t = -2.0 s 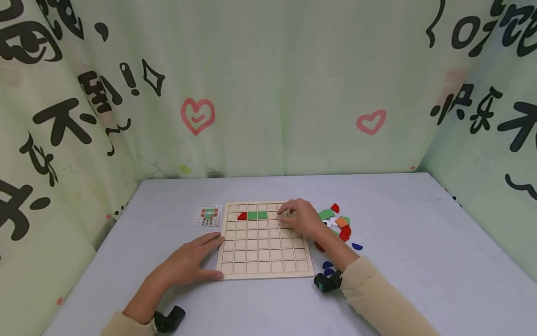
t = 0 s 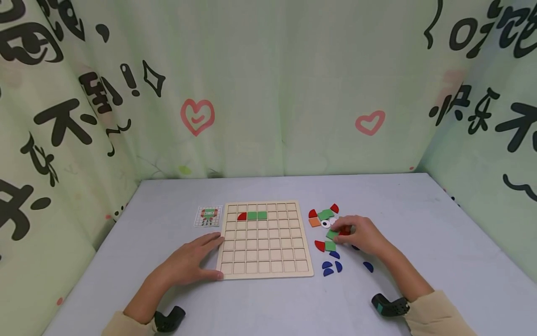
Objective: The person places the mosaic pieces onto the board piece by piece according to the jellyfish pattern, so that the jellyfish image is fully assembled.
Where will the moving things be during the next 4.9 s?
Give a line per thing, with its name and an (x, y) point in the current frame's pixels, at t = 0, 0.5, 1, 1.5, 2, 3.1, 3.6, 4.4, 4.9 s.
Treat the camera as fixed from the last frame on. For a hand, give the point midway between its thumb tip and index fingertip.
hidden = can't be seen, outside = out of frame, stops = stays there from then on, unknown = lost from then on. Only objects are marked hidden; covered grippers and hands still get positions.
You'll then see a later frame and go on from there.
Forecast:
green square tile: (332, 235) (332, 235) (326, 233) (309, 232) (302, 230) (288, 224) (283, 220) (275, 217) (272, 215)
right hand: (337, 233) (337, 234) (333, 232) (317, 230) (310, 229) (296, 222) (291, 220) (284, 216) (281, 214)

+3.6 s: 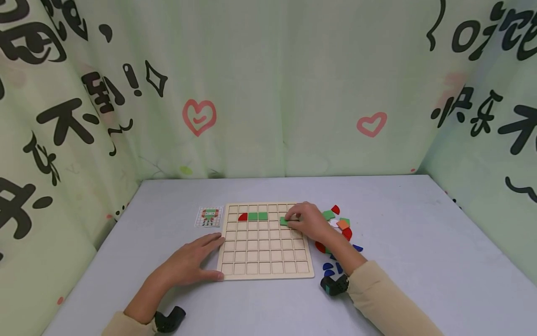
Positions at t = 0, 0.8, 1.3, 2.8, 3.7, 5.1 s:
green square tile: (284, 221) (276, 218) stops
right hand: (292, 221) (284, 217) (282, 215) (310, 214) (334, 211) (339, 208)

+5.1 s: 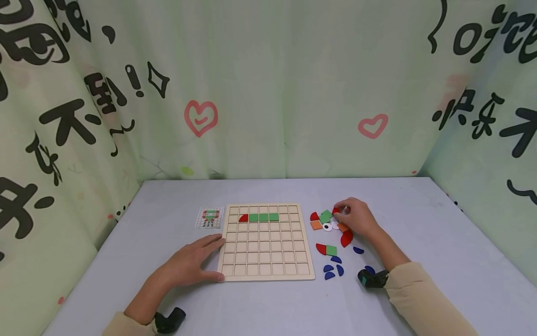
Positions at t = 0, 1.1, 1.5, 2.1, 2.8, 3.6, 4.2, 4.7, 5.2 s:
red quarter-circle tile: (336, 211) (310, 216) (304, 218) (294, 219) (286, 218) stops
right hand: (340, 210) (315, 216) (308, 217) (301, 217) (293, 217) (290, 217) (297, 214) (312, 212) (320, 212)

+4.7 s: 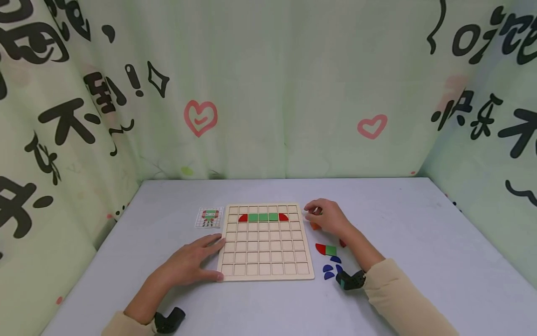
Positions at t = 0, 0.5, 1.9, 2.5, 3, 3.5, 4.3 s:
orange square tile: (315, 226) (315, 226) (314, 227) (306, 227) (300, 228) (293, 227) (284, 226)
right hand: (312, 212) (319, 212) (318, 226) (312, 227) (306, 227) (299, 227) (291, 225)

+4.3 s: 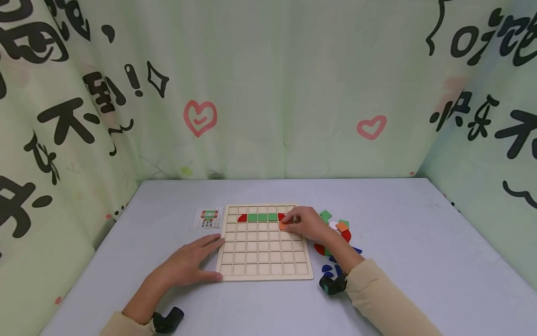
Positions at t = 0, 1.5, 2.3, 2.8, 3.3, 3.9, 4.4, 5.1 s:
round white eye tile: hidden hidden (326, 228) (323, 231) (314, 229) (298, 228) (288, 225) (278, 225)
right hand: (290, 225) (324, 224) (331, 227) (327, 230) (318, 229) (303, 227) (294, 226) (286, 226)

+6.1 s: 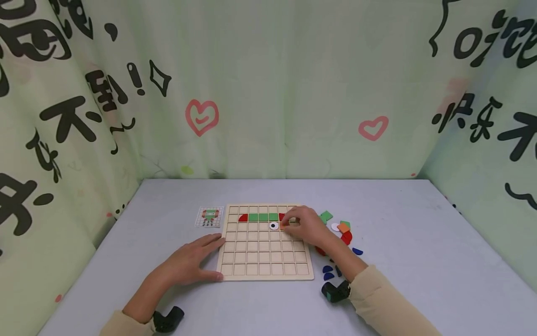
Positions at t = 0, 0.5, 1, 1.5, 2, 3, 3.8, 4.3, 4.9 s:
round white eye tile: (335, 227) (335, 227) (335, 227) (335, 227) (335, 228) (322, 229) (314, 230) stops
right hand: (289, 225) (308, 225) (328, 226) (340, 227) (340, 227) (326, 228) (318, 225) (316, 231) (316, 231)

